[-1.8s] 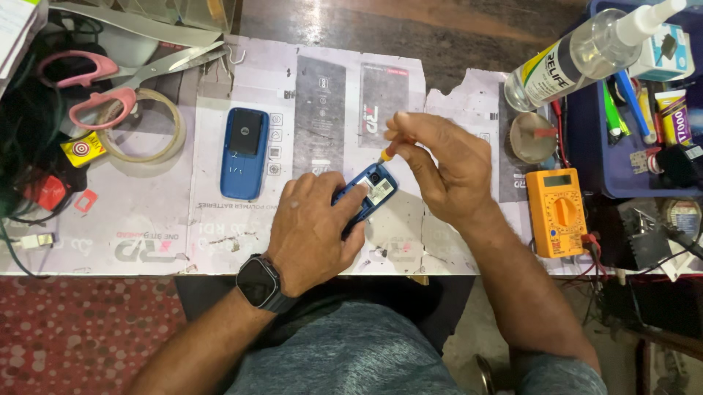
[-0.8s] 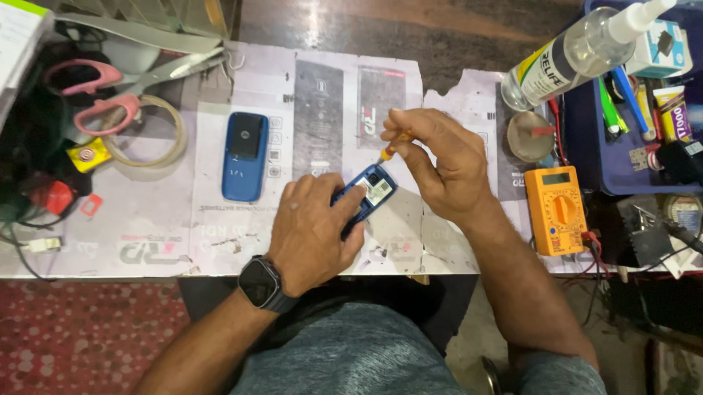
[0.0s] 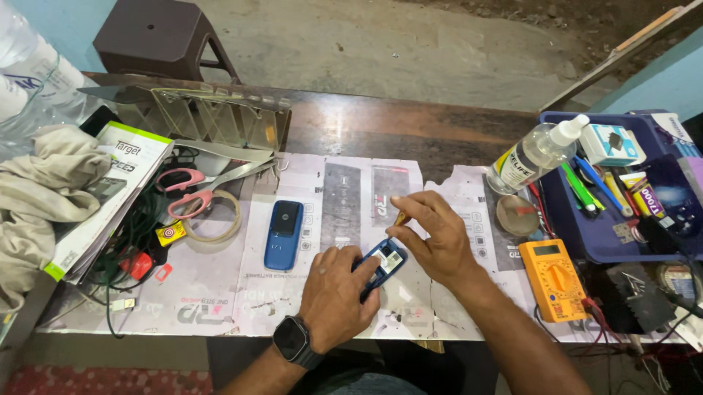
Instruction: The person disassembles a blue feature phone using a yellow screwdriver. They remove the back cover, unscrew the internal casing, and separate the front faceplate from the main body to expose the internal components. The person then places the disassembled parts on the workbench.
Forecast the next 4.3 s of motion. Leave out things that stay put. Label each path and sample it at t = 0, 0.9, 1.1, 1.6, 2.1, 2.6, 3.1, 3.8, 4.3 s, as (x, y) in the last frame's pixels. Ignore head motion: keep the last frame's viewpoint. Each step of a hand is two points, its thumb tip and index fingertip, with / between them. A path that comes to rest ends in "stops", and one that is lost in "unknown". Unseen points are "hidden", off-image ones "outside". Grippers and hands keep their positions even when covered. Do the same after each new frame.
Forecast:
yellow and red screwdriver: (401, 221) (404, 219) (398, 225) (400, 211) (396, 207) (394, 202) (384, 191) (385, 189) (386, 185)
blue feature phone body: (380, 266) (382, 263) (380, 263) (380, 258) (380, 256) (379, 253) (376, 248) stops
left hand: (376, 292)/(376, 260) (376, 290)/(376, 258) (377, 288)/(377, 257) (376, 282)/(376, 251) (377, 280)/(377, 249) (376, 279)/(375, 246) (374, 271)/(371, 238) stops
right hand: (392, 230)/(395, 199) (396, 230)/(396, 201) (396, 230)/(389, 205) (398, 218)/(396, 194) (402, 221)/(398, 196) (395, 214)/(392, 188) (393, 210)/(395, 188) (396, 209)/(393, 189) (398, 204)/(393, 184)

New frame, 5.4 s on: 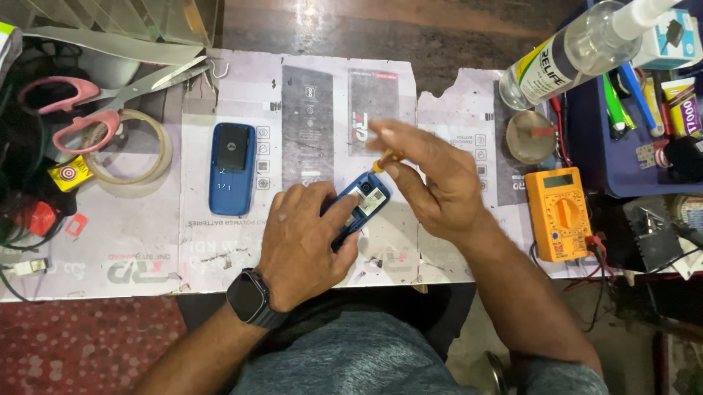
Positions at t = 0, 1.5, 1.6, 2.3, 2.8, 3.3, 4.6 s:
yellow and red screwdriver: (386, 160) (431, 141) (441, 136) (427, 140) (463, 183) stops
blue feature phone body: (358, 205) (348, 220) stops
black phone battery: (232, 147) (232, 147) (232, 147) (232, 147) (232, 147) (235, 161) (239, 213)
blue phone back cover: (232, 174) (232, 174) (232, 174) (232, 174) (232, 174) (221, 191) (188, 176)
left hand: (353, 238)/(354, 199) (299, 198)/(302, 193) (246, 205)/(253, 189) (281, 240)/(262, 201) (256, 237)/(197, 202) (233, 228)/(198, 222) (218, 224)/(178, 206)
right hand: (386, 168)/(385, 137) (439, 151)/(459, 120) (450, 142)/(473, 113) (415, 164)/(421, 135) (290, 202)/(279, 169) (233, 187)/(221, 151) (267, 237)/(212, 184)

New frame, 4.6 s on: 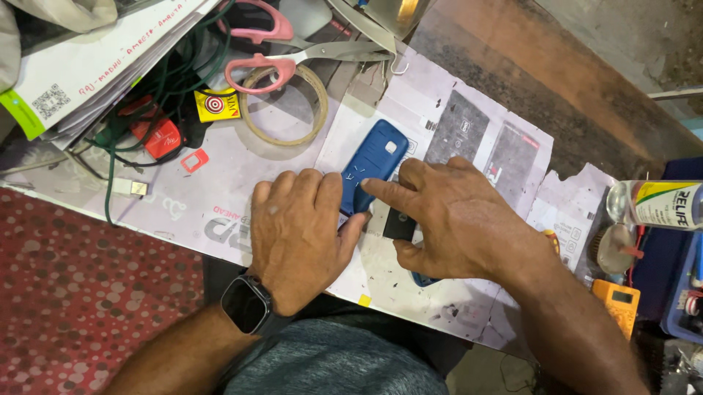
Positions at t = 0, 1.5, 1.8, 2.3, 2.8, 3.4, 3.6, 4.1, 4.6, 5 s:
blue feature phone body: (424, 276) (497, 278) (514, 284) (552, 284) (539, 255) (527, 254) (528, 250) (532, 262) (535, 254) (537, 255)
black phone battery: (400, 221) (426, 194) stops
blue phone back cover: (370, 168) (402, 207) stops
left hand: (362, 219)/(337, 189) (458, 307)/(476, 252) (483, 281)/(509, 274) (517, 261)/(553, 254) (505, 238)/(530, 231) (507, 245)/(526, 242) (510, 240)/(533, 242) (510, 233)/(532, 241) (502, 259)/(532, 260) (497, 271)/(531, 277)
right hand: (408, 251)/(366, 178) (494, 286)/(497, 237) (514, 306)/(513, 246) (539, 293)/(513, 212) (532, 280)/(508, 202) (520, 271)/(491, 202) (516, 266)/(494, 199) (533, 238)/(505, 197) (537, 226)/(522, 186) (533, 225)/(521, 182)

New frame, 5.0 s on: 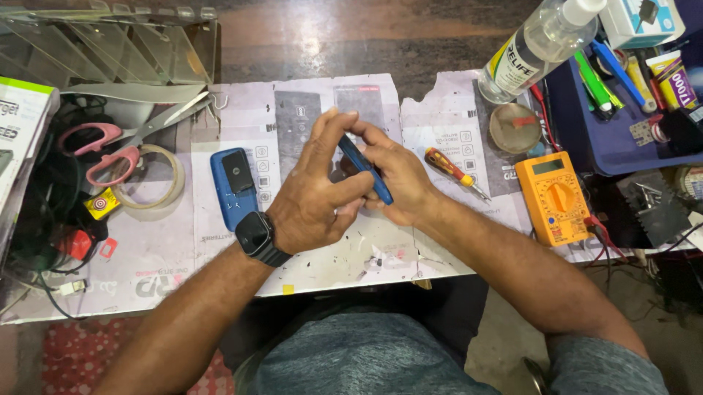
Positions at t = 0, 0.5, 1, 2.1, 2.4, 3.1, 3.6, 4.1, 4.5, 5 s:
blue feature phone body: (366, 169) (365, 147) (340, 159) (357, 169) (354, 154) (350, 157) (352, 161) (350, 162) (340, 149) (345, 153)
blue front faceplate with keypad: hidden hidden hidden hidden (349, 155) (346, 157) (343, 161) (342, 163) (332, 147) (337, 153)
left hand: (351, 200)/(365, 188) (338, 180)/(327, 145) (324, 152)/(314, 117) (361, 195)/(353, 142) (337, 170)/(331, 124) (346, 194)/(342, 117) (340, 204)/(346, 114) (339, 174)/(344, 121) (351, 180)/(321, 103) (348, 166)/(325, 96)
right hand: (361, 149)/(337, 123) (371, 129)/(341, 113) (340, 181)/(326, 123) (365, 184)/(338, 131) (361, 204)/(344, 115) (353, 214)/(341, 124) (358, 218)/(340, 128) (356, 219)/(337, 130) (345, 205)/(337, 112) (345, 204)/(340, 106)

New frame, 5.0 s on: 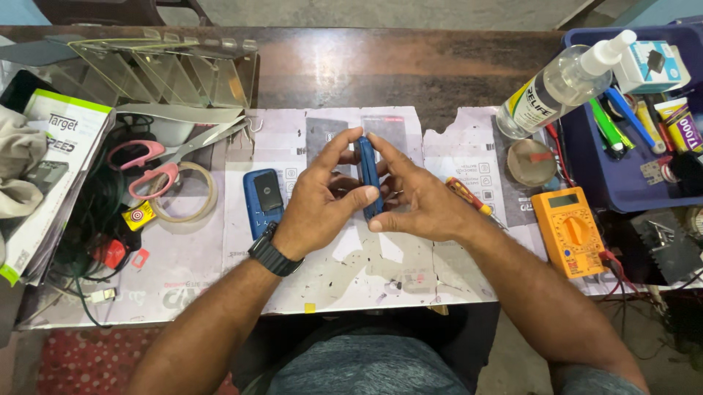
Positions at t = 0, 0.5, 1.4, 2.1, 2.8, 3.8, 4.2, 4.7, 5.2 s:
blue feature phone body: (372, 181) (375, 189) (375, 192) (381, 182) (377, 214) (361, 208) (368, 208) (371, 216) (381, 214)
blue front faceplate with keypad: (365, 180) (362, 191) (355, 194) (296, 170) (217, 214) (210, 218) stops
white keypad membrane sheet: hidden hidden (376, 212) (387, 204) (376, 238) (368, 232) (374, 232) (371, 241) (369, 228)
left hand: (376, 193)/(358, 128) (374, 193)/(360, 134) (367, 194)/(355, 138) (283, 159)/(299, 150) (211, 224)/(192, 217) (354, 208)/(362, 198) (364, 226)/(368, 196) (371, 226)/(371, 194) (365, 224)/(359, 204)
right hand: (370, 229)/(369, 137) (375, 231)/(367, 142) (377, 228)/(364, 146) (386, 173)/(367, 156) (383, 203)/(374, 188) (390, 234)/(396, 199) (402, 233)/(410, 211) (392, 264)/(398, 259) (439, 226)/(448, 214)

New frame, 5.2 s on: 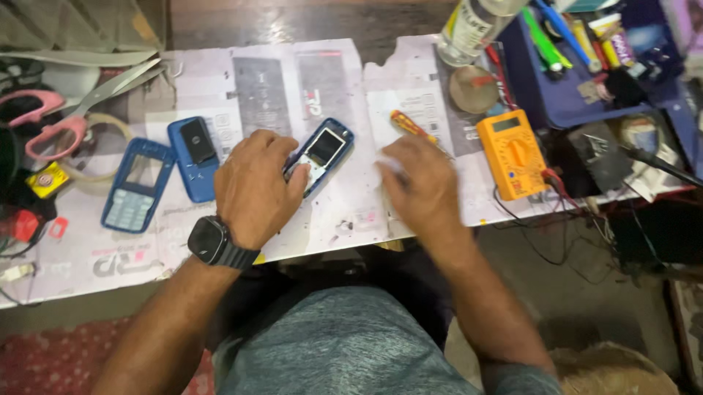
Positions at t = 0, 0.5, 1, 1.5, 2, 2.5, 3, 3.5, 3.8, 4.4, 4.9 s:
yellow and red screwdriver: (411, 126) (391, 106) (370, 138) (360, 134) (350, 132) (342, 124) (349, 115) (377, 104) (367, 105) stops
blue feature phone body: (320, 157) (310, 142) (306, 138) (307, 139) (306, 140) (308, 131) (311, 131) (311, 142) (311, 142) (306, 149) (331, 141)
white keypad membrane sheet: (309, 173) (300, 159) (298, 157) (298, 157) (298, 160) (300, 155) (305, 149) (292, 147) (284, 152) (272, 138) (252, 139)
left hand: (304, 170)/(295, 149) (308, 180)/(290, 145) (304, 175)/(289, 144) (301, 176)/(288, 143) (303, 179)/(285, 147) (308, 169)/(293, 148) (299, 151)/(295, 148) (286, 144)/(286, 143) (267, 138)/(275, 138) (250, 131)/(262, 135) (239, 130)/(245, 139)
right hand: (381, 165)/(388, 150) (395, 126)/(391, 90) (373, 150)/(386, 134) (369, 151)/(382, 137) (364, 155)/(377, 139) (358, 152)/(372, 136) (364, 147)/(379, 125) (394, 129)/(406, 89) (353, 151)/(360, 117) (297, 197)/(315, 99) (336, 198)/(331, 84)

